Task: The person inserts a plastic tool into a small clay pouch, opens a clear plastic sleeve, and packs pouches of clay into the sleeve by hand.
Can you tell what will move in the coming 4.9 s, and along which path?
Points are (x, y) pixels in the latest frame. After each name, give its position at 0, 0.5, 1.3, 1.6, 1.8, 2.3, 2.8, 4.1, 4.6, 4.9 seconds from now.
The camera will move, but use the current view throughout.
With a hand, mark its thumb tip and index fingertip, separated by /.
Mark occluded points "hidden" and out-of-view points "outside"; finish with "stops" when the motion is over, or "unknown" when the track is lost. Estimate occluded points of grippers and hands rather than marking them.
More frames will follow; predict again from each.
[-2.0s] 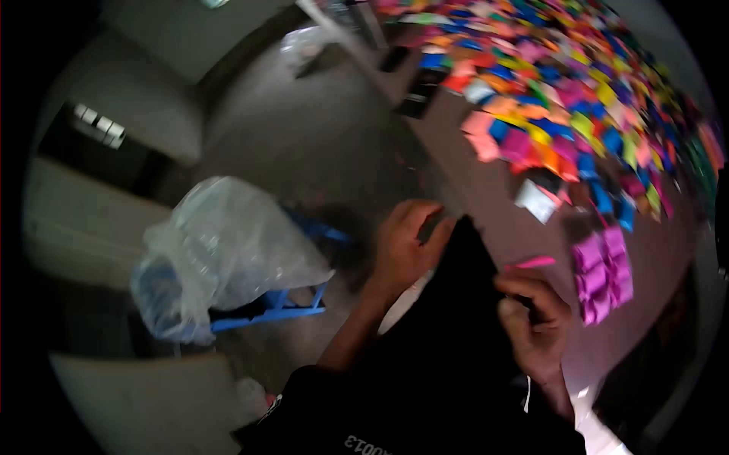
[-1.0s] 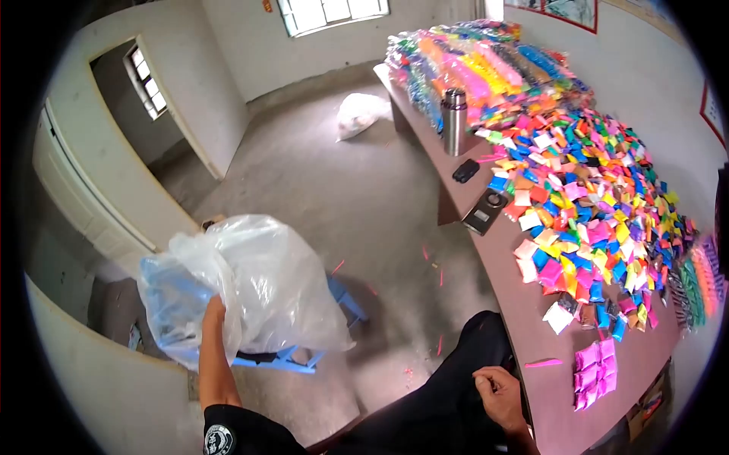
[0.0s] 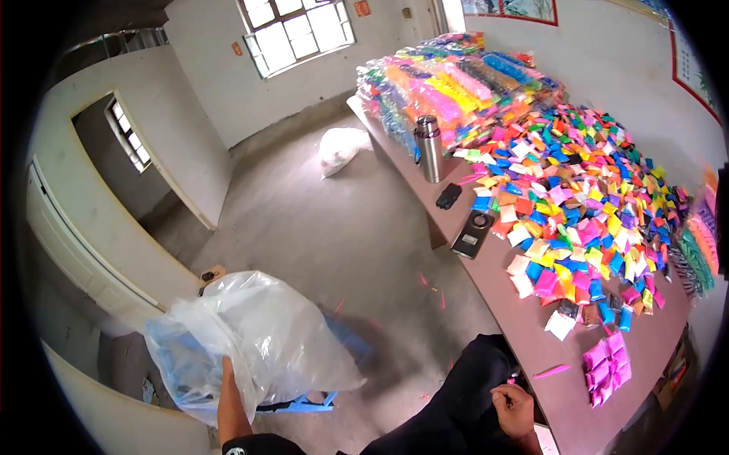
clear plastic sleeve: hidden hidden (150, 338) (226, 320) (402, 398) (494, 429) (564, 429) (583, 426) (576, 429) (578, 428)
left hand: (236, 359)/(234, 359) (232, 359)/(231, 360) (116, 326)/(112, 314) (138, 313)/(151, 294) (337, 327)/(354, 317) (525, 369)/(534, 373) (550, 427)/(557, 397) (586, 436)/(594, 423) (584, 444)/(601, 419) (582, 441)/(595, 420)
right hand: (495, 396)/(493, 394) (501, 402)/(499, 401) (498, 398)/(495, 396) (503, 396)/(500, 390) (514, 399)/(514, 376) (534, 406)/(534, 380) (595, 415)/(599, 418) (608, 436)/(620, 422) (632, 416)/(627, 410) (627, 415)/(622, 410)

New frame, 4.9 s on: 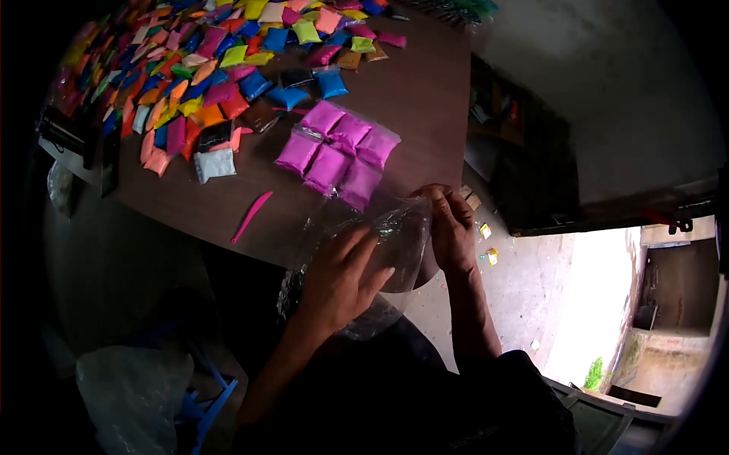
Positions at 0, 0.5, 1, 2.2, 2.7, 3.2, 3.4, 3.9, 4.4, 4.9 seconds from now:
clear plastic sleeve: (359, 259) (417, 244) (412, 236) (410, 195) (424, 226) (418, 239) (418, 245) (417, 250) (419, 250) (431, 222)
left hand: (387, 270)/(376, 233) (363, 297)/(366, 284) (394, 331)/(399, 288) (414, 285)/(413, 258) (411, 208)/(428, 182) (414, 207)/(437, 184) (414, 213)/(442, 194) (430, 201)/(430, 177) (438, 217)/(441, 199) (429, 204)/(427, 186)
right hand: (438, 193)/(422, 191) (485, 174)/(468, 174) (474, 161)/(460, 157) (449, 190)/(434, 181) (445, 215)/(456, 187) (478, 177)/(463, 172) (466, 174)/(455, 165) (466, 186)/(462, 188) (470, 185)/(463, 185) (473, 153)/(469, 150)

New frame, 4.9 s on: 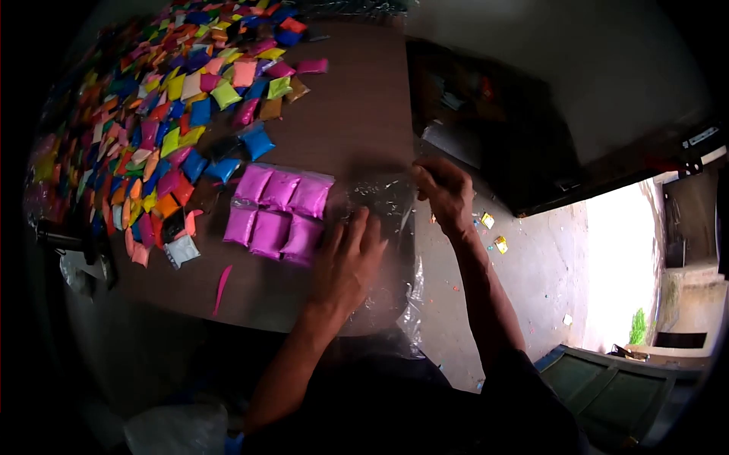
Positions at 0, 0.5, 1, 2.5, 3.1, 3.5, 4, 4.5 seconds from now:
clear plastic sleeve: (384, 259) (383, 265) (334, 239) (351, 244) (340, 228) (345, 228) (341, 228) (339, 238)
magenta clay pouch: (311, 195) (287, 199) (263, 204) (351, 271) (379, 291) (392, 289) (387, 295) (384, 292)
magenta clay pouch: (301, 240) (301, 240) (301, 240) (301, 240) (301, 240) (301, 240) (301, 240) (259, 249)
magenta clay pouch: (239, 225) (239, 225) (198, 239) stops
magenta clay pouch: (279, 189) (248, 188) (218, 187) (216, 212) stops
magenta clay pouch: (252, 183) (242, 182) (200, 191) stops
left hand: (379, 241)/(370, 223) (322, 216)/(319, 191) (267, 214)/(256, 188) (352, 276)/(340, 267) (368, 300)/(366, 285) (372, 303)/(377, 291) (366, 305)/(378, 294) (252, 252)/(242, 236)
right hand: (415, 170)/(412, 167) (425, 178)/(423, 177) (353, 140)/(354, 134) (405, 241)/(405, 207) (409, 255)/(399, 237) (419, 261)/(411, 246) (403, 265)/(392, 255) (400, 262)/(394, 252)

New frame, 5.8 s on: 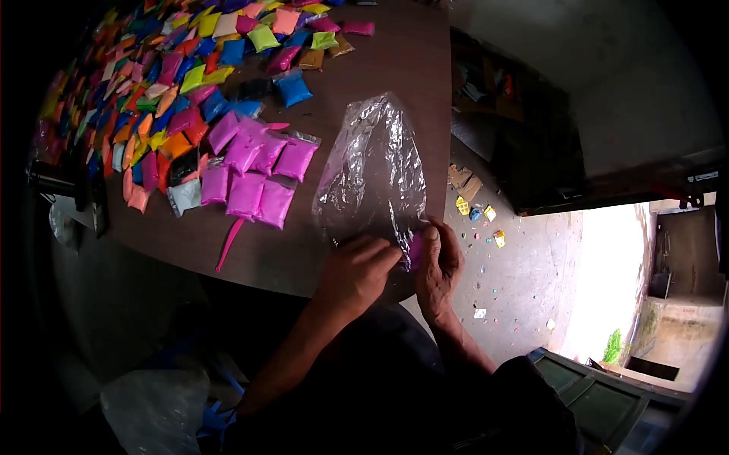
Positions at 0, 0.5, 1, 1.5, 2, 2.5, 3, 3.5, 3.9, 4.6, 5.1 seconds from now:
clear plastic sleeve: (374, 188) (373, 198) (372, 197) (378, 192) (377, 185) (383, 184) (382, 196) (380, 194) (380, 187) (394, 191) (373, 204)
magenta clay pouch: (412, 260) (405, 260) (405, 260) (405, 259) (406, 262) (405, 259) (404, 260) (405, 261) (404, 262) (404, 259) (396, 271)
magenta clay pouch: (412, 247) (406, 249) (405, 249) (405, 248) (406, 252) (407, 248) (403, 249) (404, 250) (404, 250) (402, 248) (395, 259)
magenta clay pouch: (245, 195) (245, 195) (245, 203) (344, 237) (391, 236) (403, 233) (399, 233) (402, 233) (397, 235) (398, 236) (388, 247)
magenta clay pouch: (275, 204) (275, 204) (275, 204) (275, 204) (275, 204) (275, 204) (277, 201) (302, 232) (391, 222) (399, 221) (389, 231)
left hand: (380, 263)/(395, 253) (262, 211)/(253, 201) (245, 218)/(228, 203) (340, 249)/(329, 232) (381, 239)/(377, 230) (383, 242)/(391, 234) (282, 207)/(277, 188) (288, 246)/(282, 233) (373, 230)/(368, 223) (382, 228)/(389, 217) (269, 212)/(261, 199)
right hand: (434, 229)/(424, 218) (430, 228)/(424, 218) (431, 228)/(423, 220) (432, 228)/(424, 218) (443, 226)/(431, 209) (432, 226)/(426, 211) (430, 225)/(427, 213) (431, 225)/(426, 214) (434, 224)/(429, 209) (431, 216)/(425, 207) (418, 227)/(415, 214)

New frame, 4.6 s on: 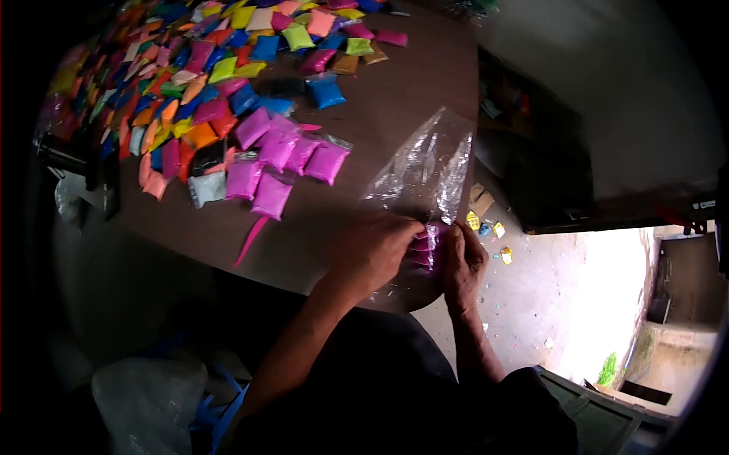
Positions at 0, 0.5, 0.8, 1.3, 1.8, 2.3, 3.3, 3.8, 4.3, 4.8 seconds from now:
clear plastic sleeve: (419, 202) (399, 213) (400, 211) (402, 212) (406, 205) (400, 204) (399, 211) (403, 208) (401, 203) (398, 203)
magenta clay pouch: (426, 232) (413, 241) (414, 241) (413, 241) (412, 239) (413, 238) (411, 238) (413, 238) (412, 238) (419, 238)
magenta clay pouch: (243, 179) (243, 179) (243, 177) (305, 233) (409, 224) (418, 226) (413, 224) (414, 225) (412, 225) (417, 227)
magenta clay pouch: (271, 196) (271, 196) (271, 196) (271, 196) (271, 196) (271, 196) (278, 210) (365, 206) (397, 203) (408, 210)
left hand: (408, 237)/(416, 228) (300, 213)/(293, 199) (239, 184)/(228, 170) (301, 248)/(291, 231) (393, 229)/(394, 216) (398, 227)/(406, 217) (273, 217)/(260, 202) (359, 219)/(349, 199) (381, 211)/(377, 202) (384, 218)/(389, 207)
right hand: (454, 229)/(447, 220) (441, 238)/(438, 226) (443, 240)/(441, 227) (440, 237)/(438, 229) (448, 235)/(444, 220) (448, 235)/(450, 214) (449, 234)/(445, 218) (445, 235)/(443, 219) (443, 236)/(441, 221) (447, 232)/(449, 204)

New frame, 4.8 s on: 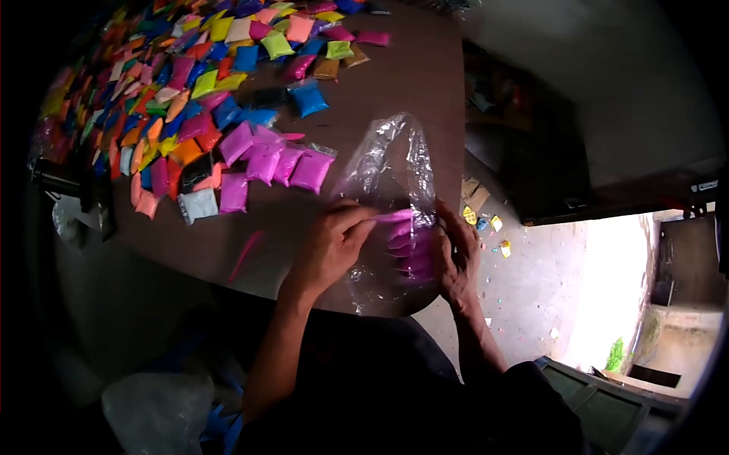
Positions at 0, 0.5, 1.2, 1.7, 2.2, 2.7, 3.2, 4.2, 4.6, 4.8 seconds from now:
magenta clay pouch: (233, 192) (233, 192) (231, 188) (251, 222) (359, 196) (396, 196) (405, 198) stops
left hand: (373, 224)/(377, 213) (375, 221)/(389, 210) (239, 201)/(230, 198) (249, 223)/(235, 202) (354, 204)/(340, 190) (380, 201)/(385, 187) (377, 203)/(386, 188) (377, 239)/(375, 230) (376, 246)/(373, 236) (381, 266)/(378, 253)
right hand: (438, 234)/(439, 205) (428, 223)/(431, 196) (429, 223)/(433, 199) (429, 224)/(433, 200) (428, 224)/(432, 199) (427, 219)/(435, 184) (426, 216)/(433, 186) stops

